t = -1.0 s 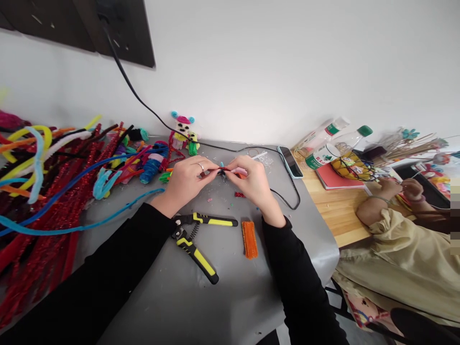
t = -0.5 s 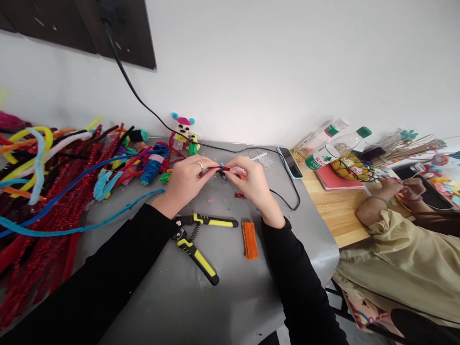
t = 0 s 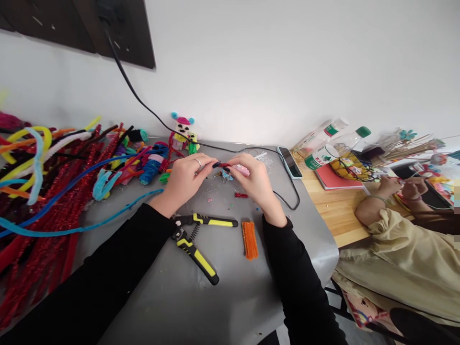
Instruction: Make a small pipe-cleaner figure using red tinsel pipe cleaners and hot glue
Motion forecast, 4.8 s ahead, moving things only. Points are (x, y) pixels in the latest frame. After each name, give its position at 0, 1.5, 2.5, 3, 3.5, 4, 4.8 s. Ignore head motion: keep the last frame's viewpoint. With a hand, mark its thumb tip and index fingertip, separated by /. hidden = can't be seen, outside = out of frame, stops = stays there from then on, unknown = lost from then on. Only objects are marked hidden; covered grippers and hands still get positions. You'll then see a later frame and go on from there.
short folded red tinsel pipe cleaner: (224, 166) (220, 170) (220, 172) (218, 169) (219, 162) (204, 147) (196, 143)
left hand: (213, 161)/(217, 166) (211, 168)/(216, 169) (214, 171)/(219, 174) (209, 165)/(214, 166) (219, 163)/(220, 164) (198, 146)/(196, 147) (192, 140)/(190, 146)
right hand: (227, 166)/(226, 169) (224, 169)/(227, 174) (225, 170)/(228, 175) (227, 168)/(228, 174) (228, 163)/(224, 168) (252, 162)/(255, 167) (253, 182)/(252, 180)

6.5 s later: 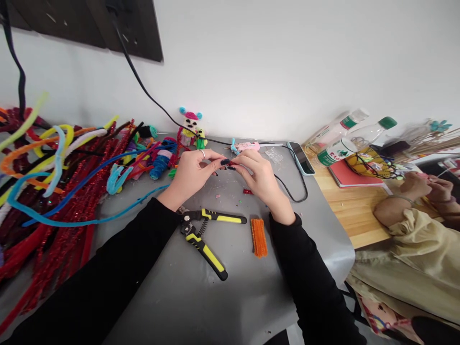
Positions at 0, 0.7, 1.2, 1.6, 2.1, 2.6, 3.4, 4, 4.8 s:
left hand: (228, 158)/(226, 163) (233, 160)/(223, 168) (230, 158)/(231, 159) (222, 157)/(222, 160) (215, 151)/(216, 143) (221, 157)/(227, 157) (223, 162)/(229, 165) (229, 162)/(232, 163) (231, 166)/(230, 162)
right hand: (233, 163)/(227, 167) (233, 164)/(229, 170) (233, 163)/(232, 170) (230, 165)/(229, 173) (235, 161)/(230, 165) (235, 159)/(235, 170) (234, 164)/(240, 177) stops

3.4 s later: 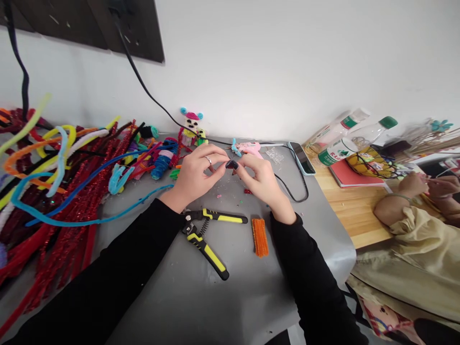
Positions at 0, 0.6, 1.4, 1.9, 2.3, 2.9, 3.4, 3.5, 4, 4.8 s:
left hand: (224, 162)/(230, 165) (231, 162)/(233, 163) (233, 166)/(231, 162) (236, 162)/(235, 161) (230, 150)/(230, 155) (224, 154)/(227, 160) (226, 168)/(233, 168) (226, 168)/(233, 169) (223, 168)/(228, 171) (226, 168)/(232, 170)

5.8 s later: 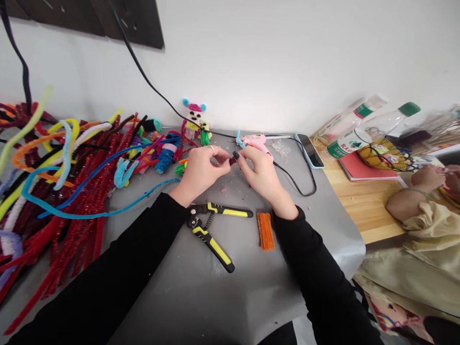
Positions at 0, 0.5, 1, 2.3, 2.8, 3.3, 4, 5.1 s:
short folded red tinsel pipe cleaner: (233, 160) (230, 157) (231, 155) stops
left hand: (227, 163)/(230, 160) (226, 159)/(226, 158) (223, 158)/(225, 156) (228, 153)/(234, 156) (228, 152)/(234, 146) (238, 151)/(232, 150) (229, 152)/(231, 153) (230, 149)/(230, 152)
right hand: (239, 155)/(242, 167) (236, 155)/(239, 167) (237, 153)/(239, 165) (239, 146)/(241, 163) (236, 147)/(235, 155) (238, 149)/(238, 162) (238, 153)/(242, 167) (238, 152)/(235, 161)

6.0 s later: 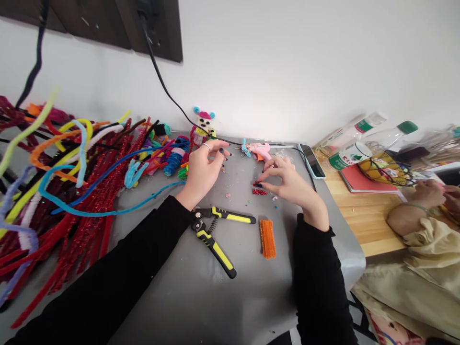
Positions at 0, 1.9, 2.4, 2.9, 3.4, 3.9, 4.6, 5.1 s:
short folded red tinsel pipe cleaner: (258, 185) hidden hidden (247, 178) stops
long red tinsel pipe cleaner: hidden hidden (92, 155) outside (199, 133) (224, 144) (240, 158) (238, 179)
right hand: (259, 184)/(258, 185) (128, 128)/(141, 142) (82, 47)/(103, 84) outside (257, 150)/(251, 149) (274, 151)/(271, 147) (287, 140)/(282, 137) (248, 152)/(247, 155)

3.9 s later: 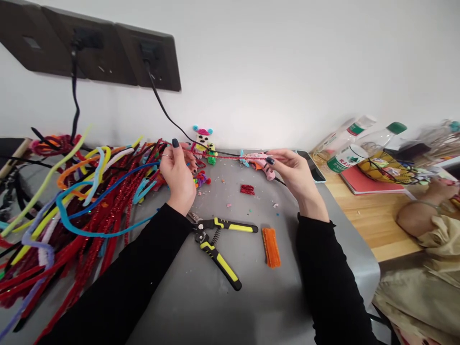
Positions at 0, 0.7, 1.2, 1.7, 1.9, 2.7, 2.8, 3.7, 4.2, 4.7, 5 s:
long red tinsel pipe cleaner: (221, 157) (238, 169) (237, 189) (238, 188) (237, 188) (242, 178) (235, 174) (223, 166) stops
left hand: (177, 133)/(186, 150) (194, 137)/(197, 148) (236, 163)/(235, 160) (238, 164)/(234, 160) (238, 164)/(235, 161) (230, 158)/(225, 157) (220, 152)/(216, 152) (202, 144)/(197, 151) stops
right hand: (268, 160)/(266, 156) (280, 148)/(276, 146) (244, 163)/(244, 166) (243, 167)/(238, 170) (241, 168)/(238, 173) (237, 170)/(234, 160) (233, 172)/(234, 154) (230, 177)/(230, 163) (232, 174)/(228, 171) (234, 173)/(228, 171) (237, 170)/(229, 169)

